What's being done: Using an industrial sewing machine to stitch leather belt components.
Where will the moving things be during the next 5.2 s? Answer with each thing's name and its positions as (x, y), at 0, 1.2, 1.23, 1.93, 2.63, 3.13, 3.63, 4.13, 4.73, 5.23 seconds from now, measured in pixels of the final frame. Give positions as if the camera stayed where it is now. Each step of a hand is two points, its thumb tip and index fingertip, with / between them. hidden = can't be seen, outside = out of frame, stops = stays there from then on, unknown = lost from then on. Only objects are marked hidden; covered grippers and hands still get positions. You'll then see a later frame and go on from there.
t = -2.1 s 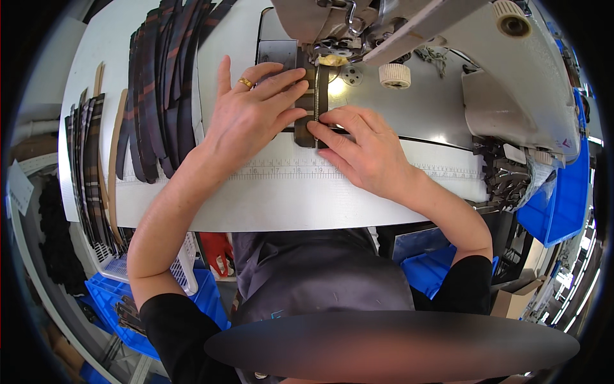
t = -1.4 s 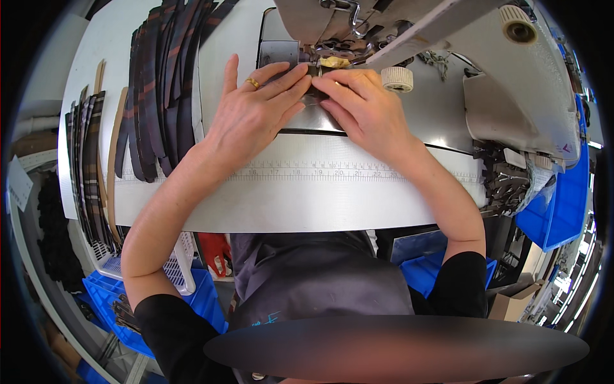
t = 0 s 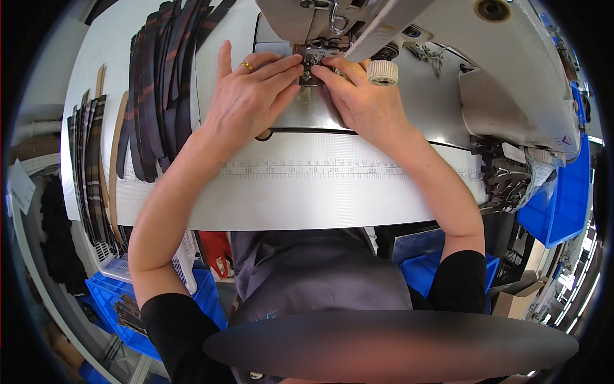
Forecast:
brown plaid zipper strip: (307, 51) (227, 185) (253, 199) (343, 177) (338, 180) (336, 178) (335, 169) (319, 162) (315, 166) (315, 167)
tan strip: (114, 167) (114, 167) (114, 167) (117, 185) (283, 187) (291, 191) (300, 164) (295, 161) stops
left hand: (291, 86)/(297, 66) (245, 190)/(258, 160) (278, 232)/(290, 193) (109, 158)/(108, 162) (277, 177)/(282, 149) (291, 168)/(291, 132) (301, 114)/(305, 79) (288, 102)/(295, 84) (284, 100)/(296, 83) (280, 99)/(294, 85)
right hand: (328, 85)/(317, 71) (298, 141)/(268, 119) (298, 144)/(264, 126) (349, 134)/(333, 113) (348, 137)/(336, 116) (349, 135)/(338, 110) (356, 123)/(349, 103) (334, 114)/(323, 99) (330, 120)/(318, 104) (314, 124)/(309, 95)

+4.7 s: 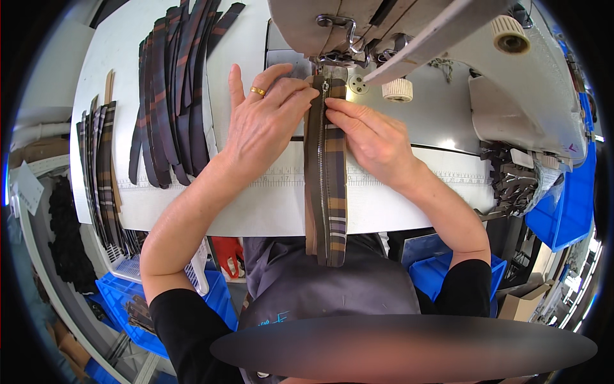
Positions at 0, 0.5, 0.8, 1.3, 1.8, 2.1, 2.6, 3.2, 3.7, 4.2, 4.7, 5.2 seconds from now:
tan strip: (309, 169) (304, 170) (301, 179) (299, 176) (300, 187) (304, 185) (307, 178) hidden hidden hidden hidden hidden
dark strip with red stripes: (136, 130) (136, 130) (136, 130) (154, 100) (137, 96) (239, 211) (265, 233) (306, 173) stops
left hand: (298, 107)/(311, 91) (294, 105)/(309, 92) (306, 108)/(314, 95) (168, 37)/(163, 36) (131, 57)/(131, 57) (249, 218)/(255, 205) (271, 208)/(281, 187) (297, 116)/(317, 88) (293, 114)/(313, 94) (293, 111)/(313, 94) (297, 111)/(312, 93) (305, 120)/(320, 90)
right hand: (344, 127)/(332, 112) (329, 131)/(324, 102) (332, 128)/(326, 103) (332, 124)/(327, 100) (327, 127)/(325, 102) (327, 122)/(324, 100) (328, 126)/(324, 103) (326, 128)/(324, 106) (329, 133)/(325, 105) (329, 134)/(324, 104) (328, 134)/(324, 106) (324, 127)/(336, 83)

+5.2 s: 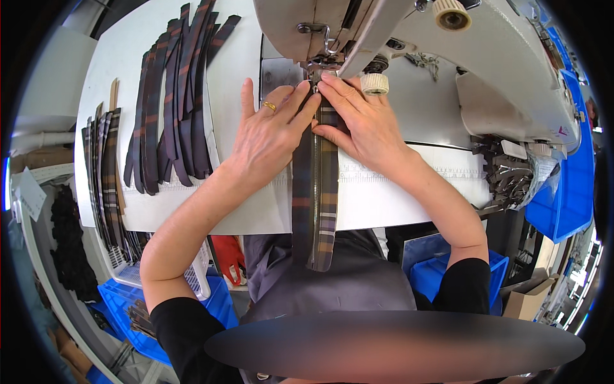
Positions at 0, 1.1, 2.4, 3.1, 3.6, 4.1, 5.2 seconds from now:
brown plaid zipper strip: (324, 173) (326, 167) (325, 169) (320, 161) (330, 168) (327, 166) (331, 158)
tan strip: hidden hidden hidden (292, 190) hidden hidden (301, 169)
dark strip with red stripes: (302, 173) (304, 167) (302, 168) (306, 168) (308, 168) (307, 167) (314, 161)
left hand: (299, 125)/(312, 96) (290, 117)/(313, 86) (289, 114)/(309, 96) (306, 114)/(308, 96) (287, 119)/(310, 99) (296, 118)/(311, 95) (288, 116)/(312, 95)
right hand: (317, 130)/(326, 89) (317, 122)/(331, 86) (324, 122)/(324, 91) (330, 169)/(321, 136) (343, 115)/(337, 98) (328, 108)/(322, 87) (344, 98)/(319, 74)

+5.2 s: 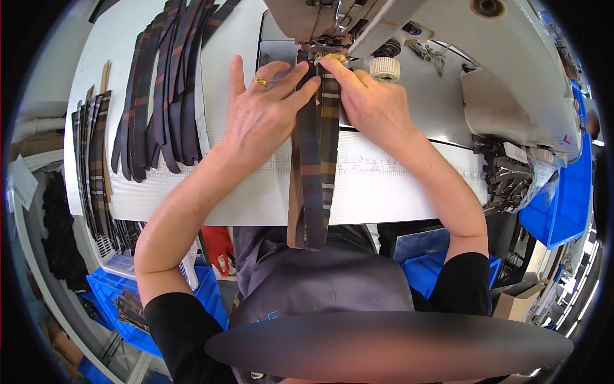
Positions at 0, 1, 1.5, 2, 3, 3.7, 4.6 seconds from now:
brown plaid zipper strip: (328, 149) (322, 145) (323, 143) (323, 145) (324, 147) (326, 135) (326, 134)
dark strip with red stripes: (310, 151) (279, 144) (283, 145) (285, 150) (301, 150) (304, 134) (302, 134)
left hand: (285, 102)/(311, 80) (271, 209)/(293, 194) (278, 209)/(299, 197) (266, 211)/(279, 196) (296, 215)/(302, 203) (294, 206)/(299, 196) (295, 113)/(300, 81)
right hand: (345, 86)/(320, 59) (318, 237)/(309, 226) (325, 238)/(311, 228) (321, 243)/(312, 231) (326, 228)/(315, 218) (328, 231)/(313, 215) (326, 230)/(313, 213)

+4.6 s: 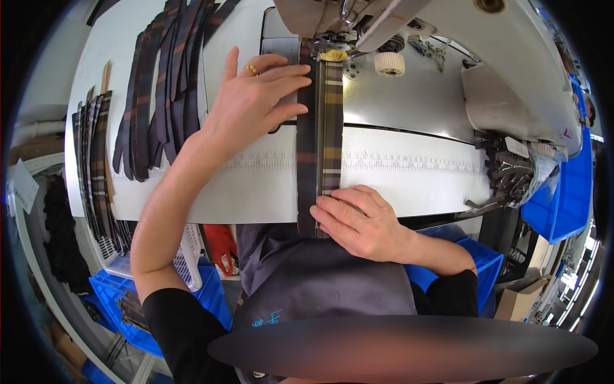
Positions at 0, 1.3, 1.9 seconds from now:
brown plaid zipper strip: (330, 130) (330, 82) (330, 70)
dark strip with red stripes: (306, 130) (308, 90) (308, 70)
right hand: (331, 226)/(318, 208) (339, 160)/(322, 141) (341, 112)/(320, 101)

